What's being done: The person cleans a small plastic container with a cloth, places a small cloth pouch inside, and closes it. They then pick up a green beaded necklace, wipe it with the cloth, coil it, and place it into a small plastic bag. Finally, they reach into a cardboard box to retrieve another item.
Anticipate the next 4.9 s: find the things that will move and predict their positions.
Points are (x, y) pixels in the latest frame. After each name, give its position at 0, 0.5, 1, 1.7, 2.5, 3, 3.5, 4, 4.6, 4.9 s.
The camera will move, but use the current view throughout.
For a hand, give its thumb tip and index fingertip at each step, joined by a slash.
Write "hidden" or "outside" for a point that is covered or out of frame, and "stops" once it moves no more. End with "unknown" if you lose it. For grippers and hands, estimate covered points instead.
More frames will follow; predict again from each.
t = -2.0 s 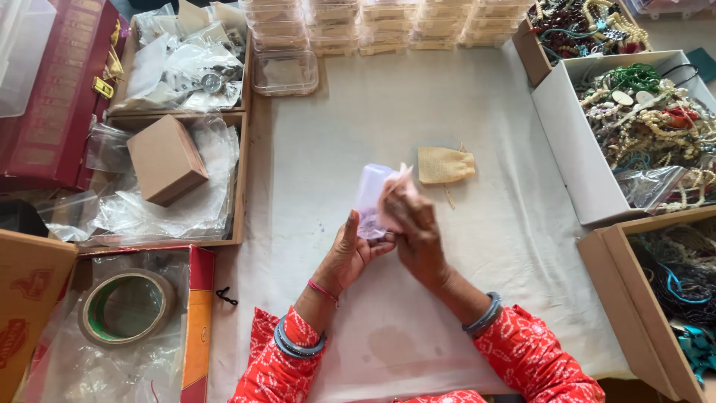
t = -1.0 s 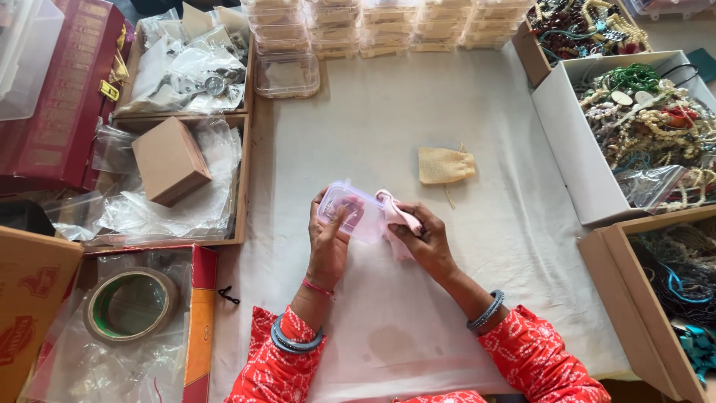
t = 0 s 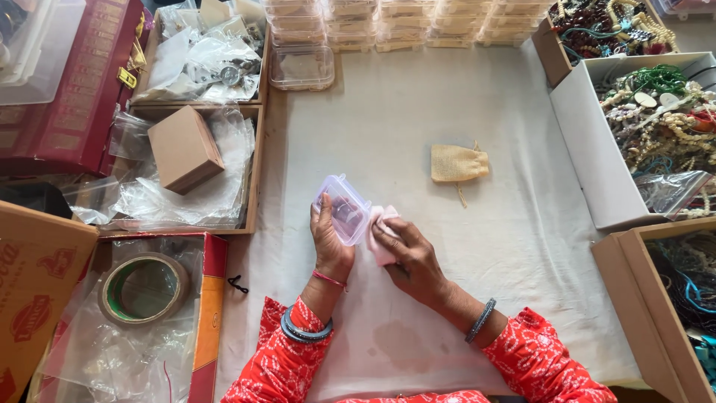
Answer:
clear hinged plastic container: (343, 209) (361, 210) (383, 232) (399, 204) (390, 200) (405, 210) (409, 206) (398, 192) (405, 181) (415, 192)
pink cloth: (383, 232) (424, 219) (416, 214) (439, 202) (428, 198) (411, 219) (429, 208) (419, 205) (414, 194) (409, 214)
left hand: (323, 196)/(330, 189) (348, 197)/(358, 192) (374, 206)/(385, 210) (388, 187)/(377, 167) (364, 191)/(383, 173) (390, 204)/(408, 190) (405, 211)/(412, 189) (393, 196)/(376, 161) (398, 193)/(403, 185) (406, 203)/(406, 189)
right hand: (386, 257)/(375, 227) (428, 224)/(426, 212) (426, 216)/(411, 204) (442, 203)/(438, 198) (429, 212)/(429, 186) (413, 226)/(403, 201) (430, 210)/(430, 178) (419, 215)/(419, 187) (407, 224)/(393, 203) (408, 224)/(413, 196)

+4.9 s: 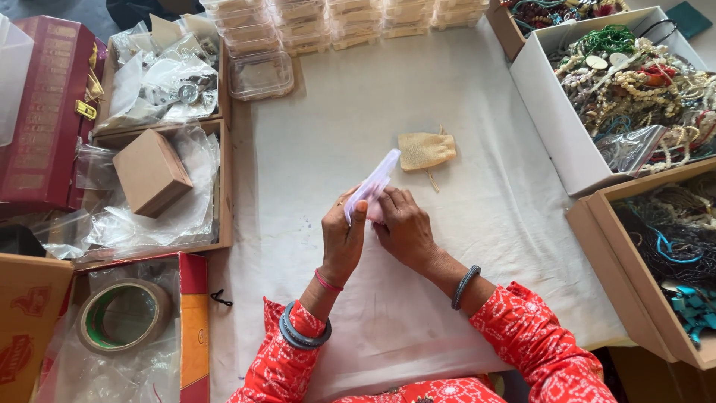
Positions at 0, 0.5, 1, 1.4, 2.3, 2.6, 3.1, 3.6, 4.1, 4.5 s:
clear hinged plastic container: (373, 188) (363, 188) (363, 185) (357, 187) (363, 187) (340, 181) (360, 181) (369, 188) (352, 193) (367, 210)
pink cloth: (377, 209) (367, 231) (362, 239) (389, 195) (377, 219) (360, 249) (371, 226) (371, 218) (401, 206) (376, 213)
left hand: (363, 200)/(365, 186) (354, 196)/(359, 189) (354, 195)/(359, 186) (347, 194)/(352, 185) (356, 196)/(360, 186) (322, 189)/(333, 174) (348, 195)/(355, 177) (363, 201)/(366, 181) (330, 191)/(346, 178) (343, 211)/(373, 208)
right hand: (378, 219)/(378, 191) (363, 256)/(354, 244) (375, 251)/(352, 233) (382, 212)/(371, 195) (384, 225)/(370, 208) (363, 256)/(342, 237) (364, 246)/(349, 222) (372, 222)/(367, 201) (405, 209)/(398, 182) (384, 221)/(374, 190)

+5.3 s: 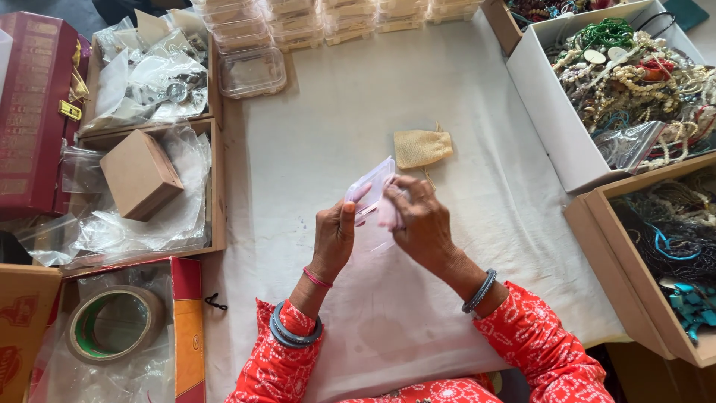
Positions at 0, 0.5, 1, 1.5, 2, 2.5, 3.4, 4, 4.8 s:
clear hinged plastic container: (370, 201) (373, 201) (356, 193) (355, 188) (366, 175) (365, 171) stops
pink cloth: (389, 208) (384, 210) (405, 210) (541, 163) stops
beige drawstring pouch: (422, 147) (422, 147) (422, 147) (422, 147) (422, 147) (424, 145) (425, 144) (354, 182) (350, 169)
left hand: (352, 202)/(368, 187) (360, 206)/(367, 195) (318, 193)/(340, 177) (307, 178)/(340, 163) (378, 212)/(344, 171) (368, 213)/(343, 173) (370, 213)/(346, 171) (366, 210)/(339, 164) (371, 208)/(333, 164)
right hand: (385, 216)/(389, 186) (385, 222)/(390, 192) (393, 220)/(391, 193) (400, 203)/(404, 186) (399, 183)/(400, 184) (443, 142)/(461, 129) (445, 148)/(449, 136) (390, 198)/(386, 196) (395, 175)/(385, 171)

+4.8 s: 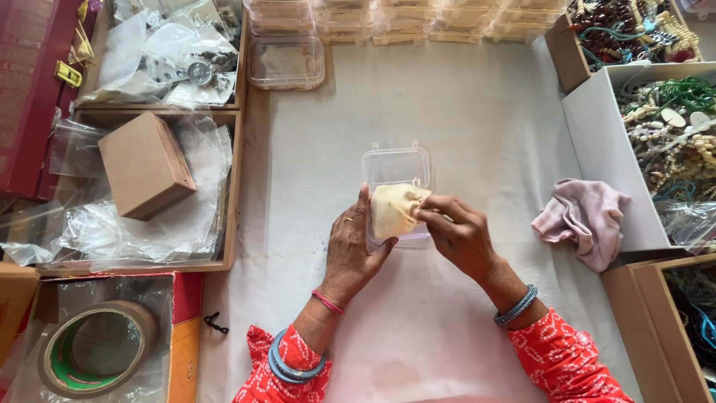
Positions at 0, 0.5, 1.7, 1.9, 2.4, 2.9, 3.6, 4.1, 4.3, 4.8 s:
beige drawstring pouch: (397, 209) (406, 224) (398, 222) (398, 222) (395, 222) (401, 222) (400, 223) (399, 220) (401, 223) (404, 225)
left hand: (396, 241)/(362, 187) (391, 236)/(386, 213) (384, 239)/(383, 235) (380, 237)/(383, 235) (382, 232)/(391, 216) (383, 234)/(395, 210) (368, 227)/(374, 203) (379, 232)/(379, 204) (387, 233)/(382, 202) (391, 238)/(371, 191)
right hand: (431, 212)/(423, 207) (436, 204)/(433, 188) (418, 236)/(417, 229) (416, 233)/(416, 227) (410, 233)/(405, 219) (428, 234)/(421, 223) (422, 226)/(419, 216) (399, 250)/(397, 235) (410, 242)/(405, 224) (449, 199)/(453, 168)

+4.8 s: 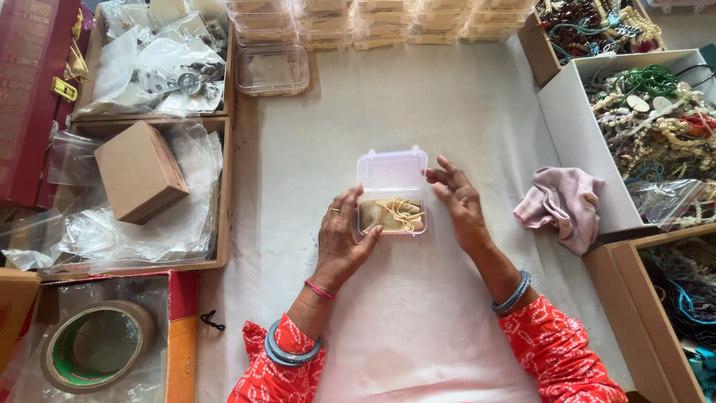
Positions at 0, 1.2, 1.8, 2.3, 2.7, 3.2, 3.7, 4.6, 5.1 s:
clear hinged plastic container: (392, 195) (402, 222) (398, 215) (398, 216) (400, 217) (402, 216) (403, 215) (402, 207) (400, 202)
beige drawstring pouch: (392, 215) (399, 219) (398, 215) (398, 214) (398, 216) (398, 213) (399, 213) (397, 204) (396, 199)
left hand: (380, 228)/(359, 184) (383, 242)/(374, 206) (381, 240)/(371, 202) (379, 236)/(371, 201) (386, 241)/(372, 204) (384, 234)/(371, 200) (383, 236)/(372, 200) (372, 219)/(356, 182) (362, 203)/(351, 176)
right hand: (435, 189)/(438, 160) (427, 233)/(425, 203) (425, 232)/(423, 202) (424, 231)/(422, 201) (428, 224)/(434, 200) (423, 230)/(421, 198) (420, 236)/(433, 190) (431, 216)/(435, 185) (430, 214)/(430, 191)

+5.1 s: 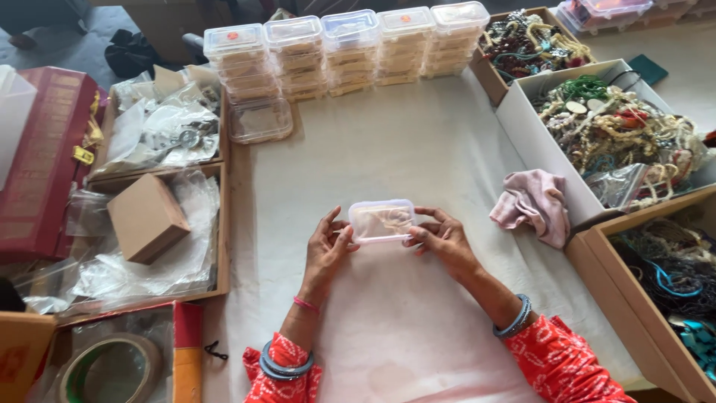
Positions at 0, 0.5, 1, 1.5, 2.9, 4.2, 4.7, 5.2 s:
clear hinged plastic container: (381, 222) (313, 73) (239, 40) (233, 36) (275, 42) hidden hidden hidden
beige drawstring pouch: (381, 223) (322, 72) (252, 42) (245, 40) hidden hidden hidden hidden
bunch of black bead strands: (666, 275) (666, 275) (666, 275) (666, 275) (666, 275) outside outside outside
left hand: (350, 229)/(339, 207) (358, 230)/(355, 215) (365, 240)/(368, 231) (363, 238)/(368, 230) (368, 253)/(370, 242) (364, 263)/(368, 250) stops
right hand: (413, 232)/(412, 213) (354, 77)/(355, 68) (272, 32)/(275, 35) (269, 30)/(274, 29) (530, 324)/(522, 308) outside outside (641, 265)/(642, 250)

